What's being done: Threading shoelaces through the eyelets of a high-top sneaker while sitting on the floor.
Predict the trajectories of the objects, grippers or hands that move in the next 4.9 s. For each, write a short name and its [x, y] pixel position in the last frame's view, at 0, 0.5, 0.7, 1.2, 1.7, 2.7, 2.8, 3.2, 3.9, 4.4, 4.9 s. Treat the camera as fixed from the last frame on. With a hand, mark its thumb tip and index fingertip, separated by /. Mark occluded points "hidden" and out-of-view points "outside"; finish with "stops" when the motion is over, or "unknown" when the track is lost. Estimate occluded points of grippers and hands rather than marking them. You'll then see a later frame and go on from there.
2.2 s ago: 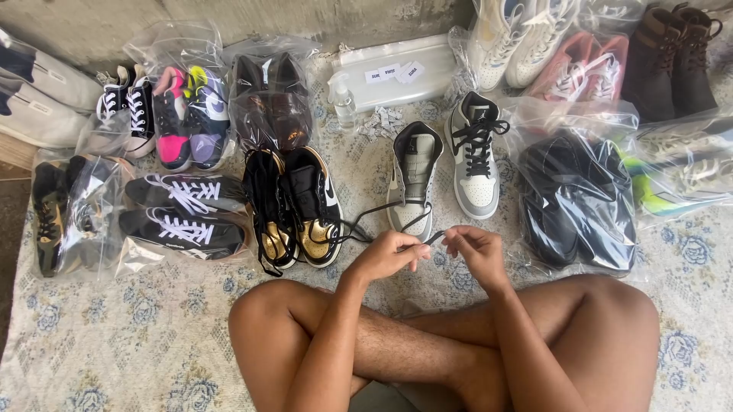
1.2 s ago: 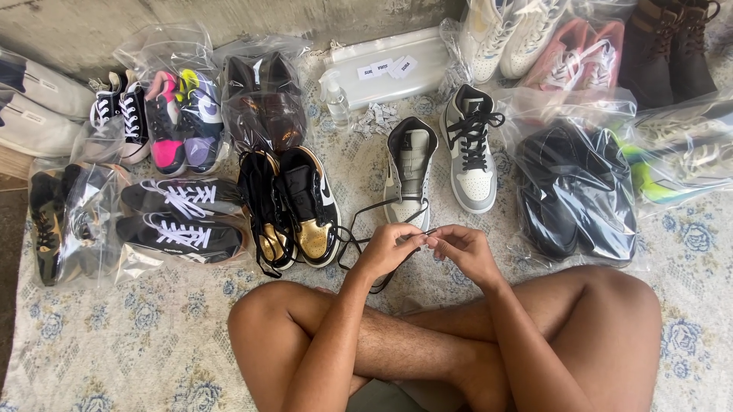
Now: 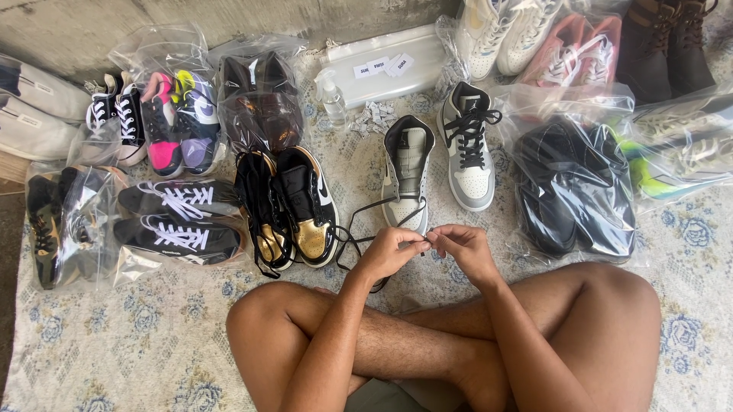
black shoelace: [401, 224] [401, 222] [403, 219] [406, 215] [410, 225] [407, 228] [412, 230] [412, 264] [429, 213] [419, 258] [403, 232]
left hand: [425, 248]/[428, 248] [426, 249]/[428, 247] [429, 242]/[430, 231] [419, 227]/[422, 228] [402, 212]/[404, 211] [388, 204]/[390, 202] [409, 215]/[409, 212] [405, 220]/[395, 209] [436, 256]/[433, 257] [418, 225]/[410, 206] [397, 210]/[400, 203]
right hand: [432, 235]/[432, 238] [431, 236]/[430, 238] [429, 241]/[428, 240] [420, 245]/[420, 243] [421, 244]/[417, 247] [414, 249]/[414, 226] [414, 248]/[419, 214] [439, 225]/[435, 234] [434, 228]/[424, 241] [437, 229]/[428, 244] [427, 274]/[422, 289]

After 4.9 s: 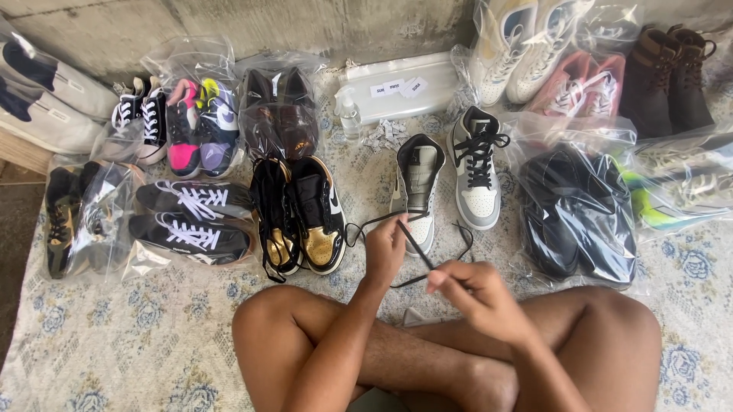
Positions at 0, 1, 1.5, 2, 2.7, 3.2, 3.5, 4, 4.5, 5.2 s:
black shoelace: [412, 241] [458, 235] [441, 237] [385, 221] [417, 239] [428, 240] [434, 263] [439, 264] [440, 224] [438, 241]
left hand: [405, 222]/[408, 216] [344, 207]/[352, 208] [327, 204]/[330, 196] [271, 196]/[283, 189] [412, 229]/[414, 224] [466, 277]/[482, 272] [404, 211]/[396, 197] [409, 218]/[404, 221] [440, 261]/[438, 264] [354, 228]/[351, 249]

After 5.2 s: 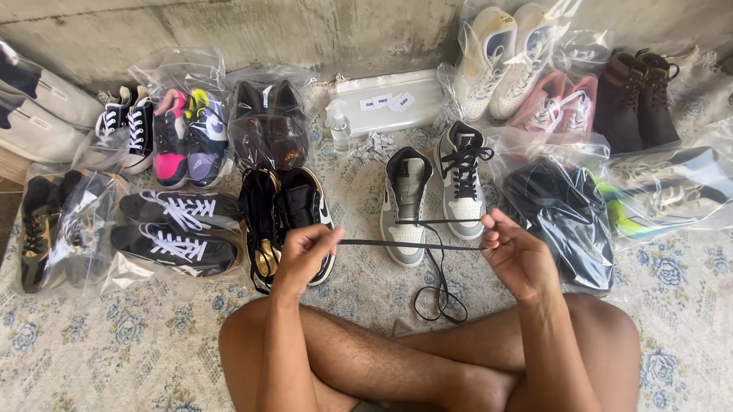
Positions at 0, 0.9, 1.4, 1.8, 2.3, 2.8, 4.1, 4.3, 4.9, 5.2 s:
black shoelace: [424, 245] [446, 226] [436, 234] [431, 243] [417, 236] [410, 230] [431, 249] [426, 245] [416, 227] [424, 231]
left hand: [342, 233]/[339, 255] [405, 238]/[405, 207] [408, 248]/[409, 244] [390, 269]/[393, 271] [323, 267]/[325, 275] [279, 246]/[283, 257] [426, 250]/[425, 247] [413, 256]/[415, 257] [299, 239]/[299, 241] [309, 218]/[296, 208]
right hand: [504, 226]/[496, 208] [533, 250]/[527, 239] [550, 231]/[539, 219] [529, 214]/[514, 210] [530, 206]/[514, 208] [495, 211]/[482, 212] [427, 237]/[431, 254] [442, 233]/[447, 255] [476, 217]/[470, 223] [467, 233]/[464, 242]

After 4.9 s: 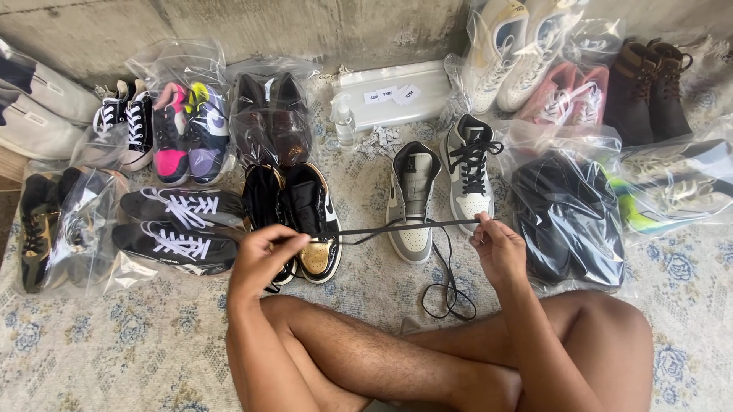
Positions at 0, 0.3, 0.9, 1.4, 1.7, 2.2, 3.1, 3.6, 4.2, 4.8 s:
black shoelace: [424, 225] [431, 228] [439, 251] [421, 231] [411, 232] [417, 244] [426, 235] [434, 249] [426, 255] [438, 248]
left hand: [304, 238]/[305, 240] [314, 216]/[300, 206] [433, 259]/[433, 259] [325, 221]/[326, 216] [270, 218]/[267, 221] [363, 240]/[351, 228] [422, 244]/[423, 248] [431, 260]/[431, 268] [393, 290]/[395, 290] [419, 225]/[421, 221]
right hand: [485, 215]/[479, 221] [476, 230]/[472, 239] [449, 243]/[448, 255] [472, 229]/[467, 235] [485, 226]/[479, 228] [461, 237]/[459, 247] [432, 247]/[433, 235] [440, 246]/[439, 243] [450, 233]/[449, 229] [438, 219]/[443, 216]

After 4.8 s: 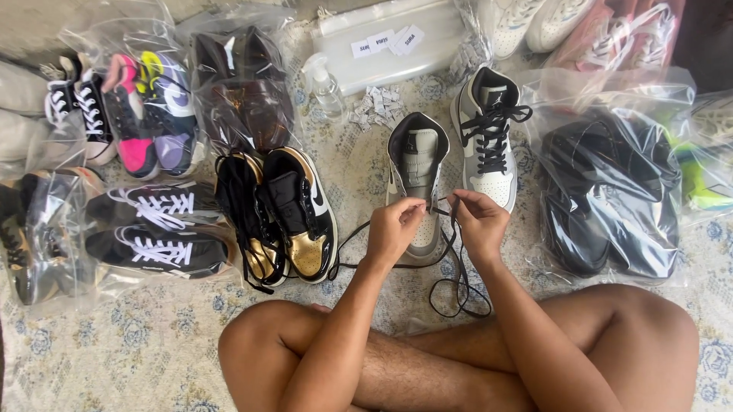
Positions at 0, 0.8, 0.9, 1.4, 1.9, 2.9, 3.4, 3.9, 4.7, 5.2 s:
black shoelace: [447, 235] [444, 236] [444, 238] [444, 241] [443, 242] [429, 239] [414, 216] [434, 251] [421, 253] [426, 238]
left hand: [423, 208]/[427, 202] [426, 209]/[428, 202] [426, 210]/[428, 202] [427, 212]/[429, 205] [422, 209]/[425, 206] [367, 216]/[373, 217] [368, 218]/[368, 216] [367, 218]/[368, 218] [369, 218]/[372, 219] [374, 210]/[374, 206]
right hand: [448, 197]/[456, 192] [439, 202]/[447, 200] [436, 205]/[444, 202] [435, 207]/[439, 203] [431, 206]/[437, 203] [435, 205]/[438, 204] [415, 270]/[427, 268] [453, 350]/[492, 354] [361, 373]/[387, 378] [413, 259]/[414, 257]

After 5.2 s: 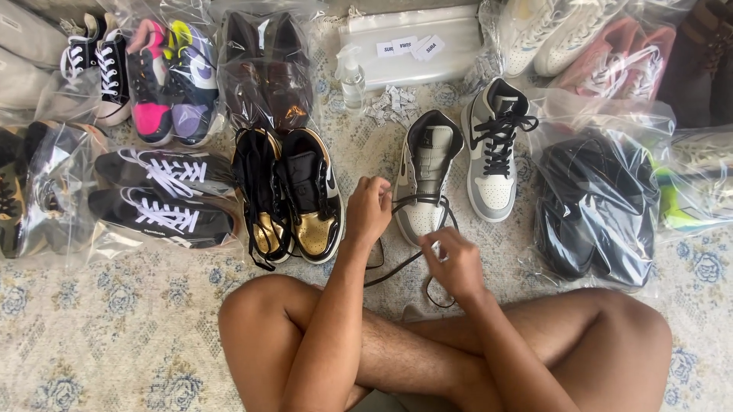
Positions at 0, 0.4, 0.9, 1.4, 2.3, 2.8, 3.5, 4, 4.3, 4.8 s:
black shoelace: [438, 223] [443, 203] [446, 231] [448, 230] [451, 230] [458, 221] [453, 219] [443, 203] [445, 203] [439, 200]
left hand: [390, 195]/[390, 191] [432, 196]/[428, 190] [431, 194]/[425, 198] [409, 184]/[406, 189] [412, 186]/[404, 187] [414, 190]/[406, 192] [411, 191]/[406, 190] [419, 190]/[414, 185] [432, 200]/[428, 195] [425, 195]/[421, 197]
right hand: [424, 241]/[425, 239] [451, 207]/[458, 196] [452, 204]/[458, 193] [452, 207]/[459, 195] [381, 282]/[388, 278] [477, 262]/[469, 233] [393, 275]/[390, 264] [430, 231]/[426, 228] [451, 205]/[458, 199] [448, 207]/[450, 199]

